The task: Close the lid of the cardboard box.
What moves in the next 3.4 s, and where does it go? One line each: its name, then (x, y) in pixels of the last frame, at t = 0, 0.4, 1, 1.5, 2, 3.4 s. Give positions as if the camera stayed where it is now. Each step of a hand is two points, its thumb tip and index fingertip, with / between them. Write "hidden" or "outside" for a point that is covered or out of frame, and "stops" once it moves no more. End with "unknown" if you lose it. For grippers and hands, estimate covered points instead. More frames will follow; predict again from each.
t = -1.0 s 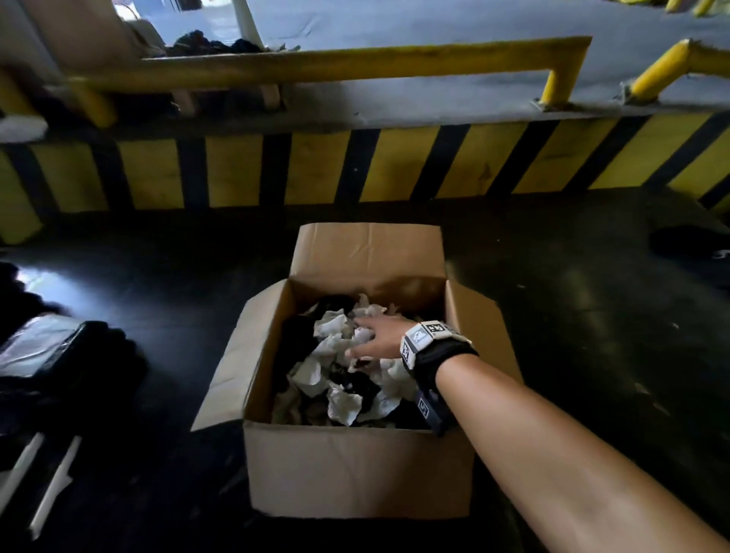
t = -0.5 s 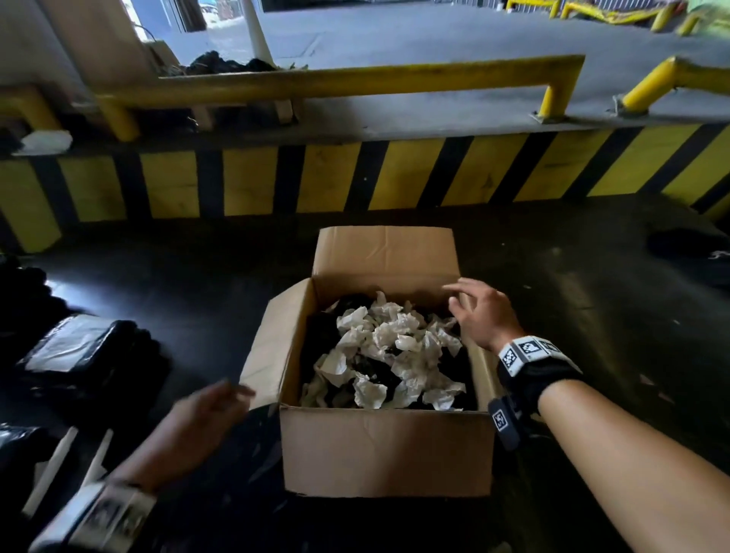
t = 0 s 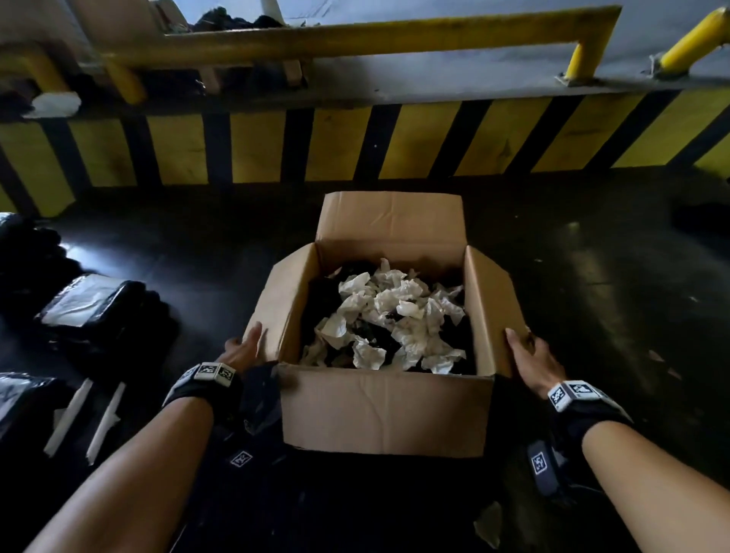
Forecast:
brown cardboard box: (388, 331) (384, 332) (379, 331) (380, 327) (376, 345) (380, 296)
left hand: (263, 318)/(241, 346) (232, 298)/(206, 297) (356, 379)/(349, 353) (365, 444)/(379, 374) (343, 485)/(374, 371) (350, 234)/(316, 207)
right hand: (508, 329)/(528, 338) (502, 331)/(542, 307) (398, 387)/(405, 359) (400, 407)/(411, 354) (399, 493)/(392, 372) (394, 333)/(406, 295)

